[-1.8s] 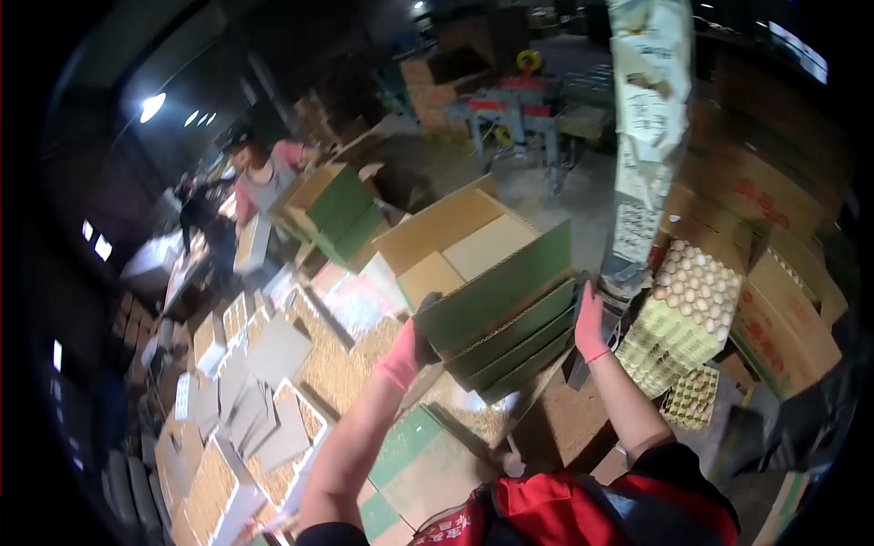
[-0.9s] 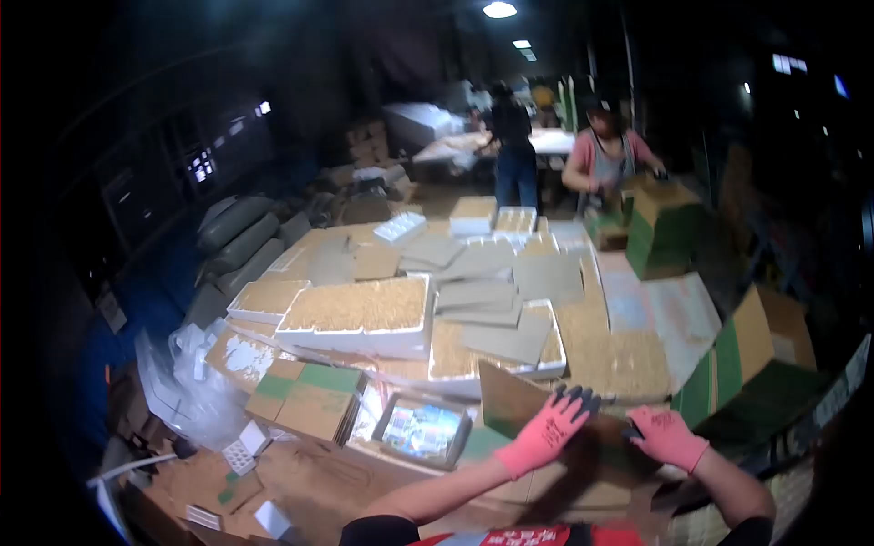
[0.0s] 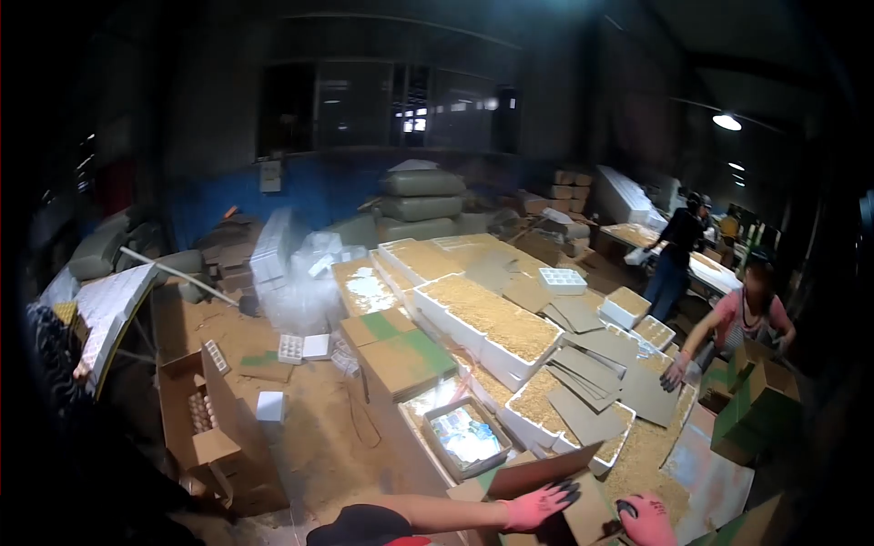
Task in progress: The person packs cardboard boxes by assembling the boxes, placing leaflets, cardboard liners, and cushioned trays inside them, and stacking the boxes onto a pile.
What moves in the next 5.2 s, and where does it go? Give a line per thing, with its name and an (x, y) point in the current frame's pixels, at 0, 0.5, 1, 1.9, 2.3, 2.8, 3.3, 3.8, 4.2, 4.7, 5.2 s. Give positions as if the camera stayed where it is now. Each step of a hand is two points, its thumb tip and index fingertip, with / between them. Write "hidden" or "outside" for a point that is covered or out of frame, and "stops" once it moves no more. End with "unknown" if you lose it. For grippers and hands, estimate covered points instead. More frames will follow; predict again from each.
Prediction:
green and brown cardboard box: (560, 502) (552, 520) (554, 492) (552, 498) (558, 507) (528, 526) (570, 494) stops
foam tray filled with husks: (649, 485) (649, 485) (649, 485) (671, 495) (633, 492) (571, 493) (561, 495) (560, 490) (560, 490) hidden hidden
grey cardboard liner: (587, 416) (587, 416) (587, 416) (587, 416) (587, 416) (587, 416) (587, 416) (579, 412) (610, 411) (562, 478) (566, 487)
small colorful leaflet: hidden hidden hidden hidden hidden hidden hidden hidden (465, 433) (461, 431) (508, 403)
left hand: (559, 513)/(581, 493) (549, 540)/(573, 505) (481, 493)/(481, 498) (529, 462)/(534, 456) (554, 454)/(556, 459) (525, 453)/(531, 453) (530, 460)/(535, 447) (468, 441)/(465, 436) (469, 441)/(466, 429) (466, 435)/(464, 433) (504, 409)/(507, 404)
right hand: (611, 514)/(615, 501) (620, 502)/(644, 492) (524, 530)/(541, 527) (680, 519)/(686, 534) (685, 515)/(687, 509) (629, 486)/(627, 488) (580, 514)/(594, 505) (586, 437)/(594, 415) (611, 456)/(611, 439) (572, 511)/(573, 490) (553, 517)/(560, 492)

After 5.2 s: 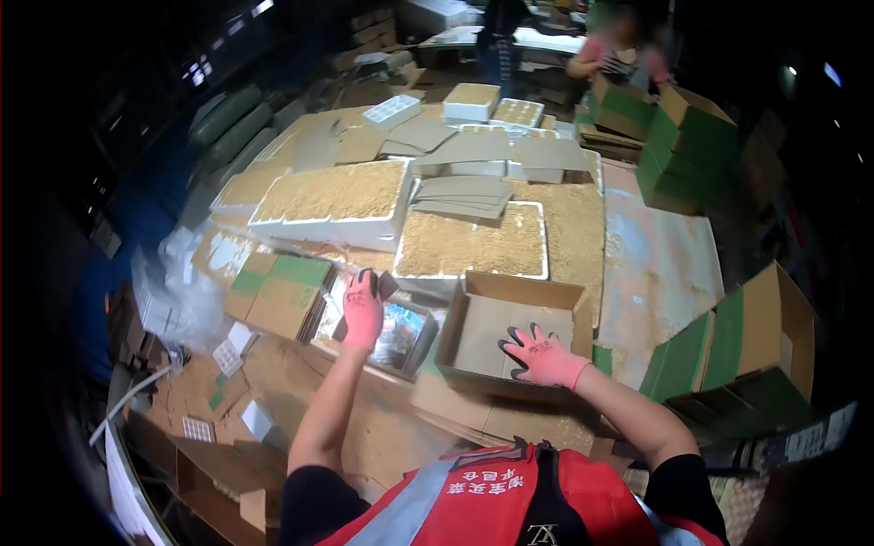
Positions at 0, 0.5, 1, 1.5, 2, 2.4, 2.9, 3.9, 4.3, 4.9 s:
green and brown cardboard box: (516, 337) (509, 343) (702, 290) (796, 319) (804, 316) stops
green and brown cardboard box: (457, 403) (457, 403) (457, 403) (457, 403) (457, 403) (519, 383) (554, 361) (513, 374) (503, 364) (490, 368)
grey cardboard liner: (508, 339) (511, 343) (681, 345) (831, 321) (822, 324) (822, 324) hidden hidden hidden hidden
small colorful leaflet: (382, 285) (503, 343) hidden hidden hidden hidden hidden hidden hidden hidden
left hand: (383, 294)/(382, 287) (463, 340)/(459, 321) (628, 278)/(659, 287) (770, 323)/(768, 307) (506, 344)/(503, 327) (517, 398)/(535, 369) (481, 409)/(504, 401) (500, 395)/(486, 342) (451, 411)/(457, 397) (441, 345)/(439, 334)
right hand: (518, 377)/(508, 345) (549, 361)/(570, 349) (811, 406)/(833, 384) (787, 430)/(785, 426) (542, 450)/(542, 411) (566, 414)/(568, 385) (572, 323)/(566, 291) (560, 338)/(583, 316) (507, 418)/(492, 385) (522, 262)/(542, 256)

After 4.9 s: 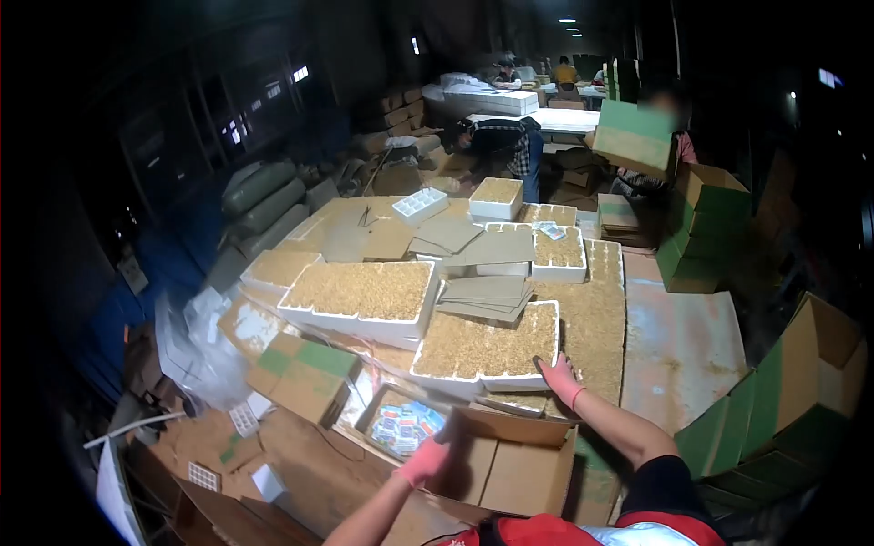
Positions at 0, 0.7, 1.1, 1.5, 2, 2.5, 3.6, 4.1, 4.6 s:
green and brown cardboard box: (503, 464) (479, 451) (515, 467) (515, 444) (514, 450) stops
foam tray filled with husks: (520, 341) (542, 478) (498, 462) (514, 450) (514, 450) hidden hidden hidden hidden
grey cardboard liner: (485, 295) (485, 295) (485, 295) (501, 336) (536, 316) (517, 458) (503, 453) (513, 444) (512, 453)
small colorful leaflet: hidden hidden hidden hidden hidden (397, 416) (389, 412) (521, 452) (519, 435)
left hand: (455, 443)/(455, 433) (459, 417)/(471, 419) (454, 431)/(460, 425) (462, 417)/(460, 416) (401, 432)/(386, 422) (405, 427)/(381, 414) (384, 407)/(381, 403) (499, 447)/(511, 434) (479, 451)/(469, 430)
right hand: (539, 363)/(560, 356) (596, 457)/(595, 437) (535, 456)/(543, 440) (498, 390)/(497, 367) (547, 352)/(539, 335) (524, 489)/(522, 483) (529, 490)/(520, 449) (540, 480)/(539, 457) (545, 462)/(562, 452)

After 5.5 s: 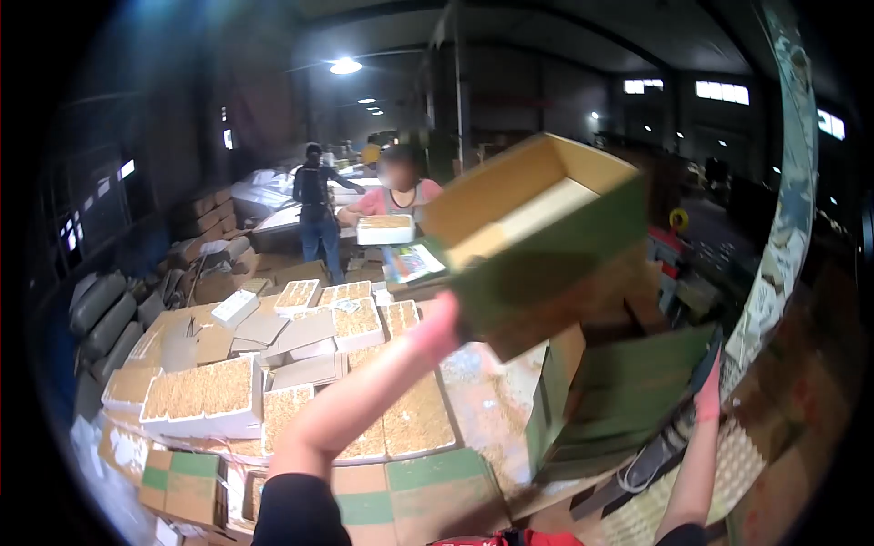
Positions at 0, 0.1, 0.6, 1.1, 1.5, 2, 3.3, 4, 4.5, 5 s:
green and brown cardboard box: (539, 246) (606, 253) (645, 325) (649, 294) stops
green and brown cardboard box: (417, 498) (417, 498) (417, 498) (417, 498) (377, 503) (393, 507) (367, 511) (391, 501) (374, 489) (365, 493)
grey cardboard liner: (544, 212) (621, 236) (657, 299) hidden hidden hidden hidden hidden hidden hidden
left hand: (490, 267)/(519, 276) (545, 265)/(566, 274) (600, 305)/(604, 318) (366, 476)/(362, 466) (356, 508)/(351, 488) (330, 521)/(308, 521) (347, 522)/(343, 493) (389, 517)/(370, 482) (317, 524)/(326, 523) (316, 485)/(316, 473)
right hand: (706, 349)/(712, 330) (706, 362)/(709, 346) (748, 341)/(752, 328) (456, 530)/(442, 498) (445, 535)/(440, 509) (459, 542)/(473, 503) (404, 478)/(406, 467) (423, 455)/(439, 433) (374, 532)/(355, 516) (438, 423)/(460, 412)

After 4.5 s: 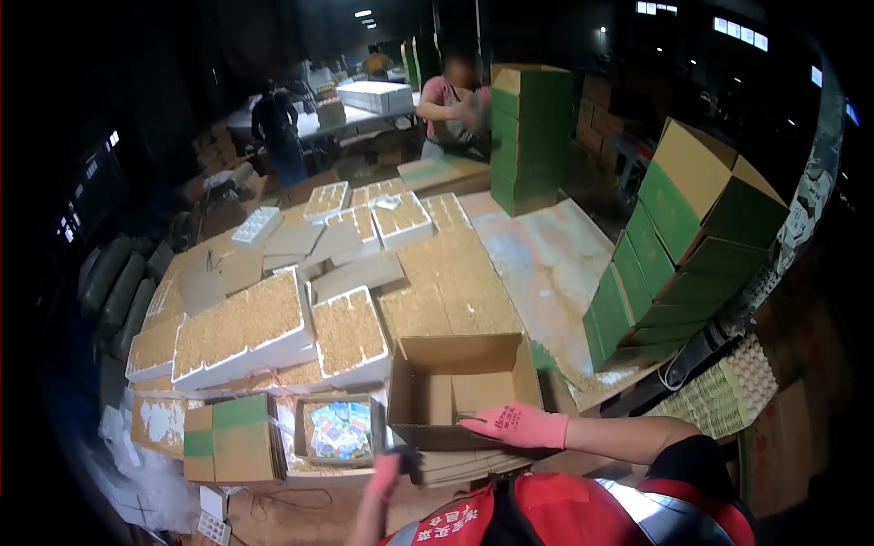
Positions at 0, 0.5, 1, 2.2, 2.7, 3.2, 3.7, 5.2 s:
green and brown cardboard box: (462, 392) (447, 404) (449, 402) (458, 393) (464, 397) (464, 397) (464, 397) (552, 168)
foam tray filled with husks: (481, 307) (480, 310) (494, 279) (456, 398) (471, 401) (471, 401) (471, 401) hidden
grey cardboard liner: (358, 276) (358, 276) (358, 276) (358, 276) (350, 273) (387, 278) (441, 369) hidden
spare grey cardboard liners: hidden hidden hidden hidden hidden (349, 290) (412, 304) (412, 304)
small colorful leaflet: hidden hidden hidden hidden (316, 425) (314, 427) (303, 378) hidden
left hand: (402, 446)/(408, 442) (404, 398)/(399, 385) (401, 398)/(394, 382) (398, 396)/(386, 390) (320, 432)/(308, 427) (308, 427)/(309, 428) (315, 391)/(309, 378) (544, 221)/(518, 184)
right hand: (486, 437)/(465, 423) (510, 313)/(528, 302) (533, 284)/(527, 276) (479, 383)/(472, 376) (380, 270)/(377, 268) (422, 278)/(415, 272) (483, 391)/(480, 388) (786, 223)/(805, 219)

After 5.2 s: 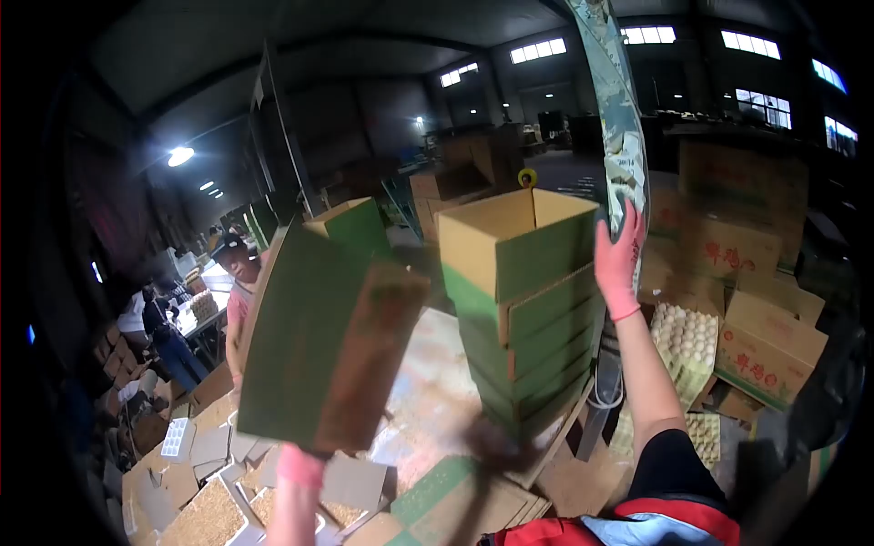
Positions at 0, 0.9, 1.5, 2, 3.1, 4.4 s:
green and brown cardboard box: (328, 341) (491, 207) stops
green and brown cardboard box: (457, 508) (457, 508) outside (419, 505) (385, 539) outside
left hand: (333, 395)/(310, 366) (375, 410)/(366, 395) (415, 544)/(393, 519) outside (392, 542)/(362, 522) outside
right hand: (593, 230)/(613, 208) (503, 464)/(484, 443) (463, 519)/(442, 509) (393, 454)/(363, 436) (440, 484)/(439, 469) (295, 528)/(312, 528)

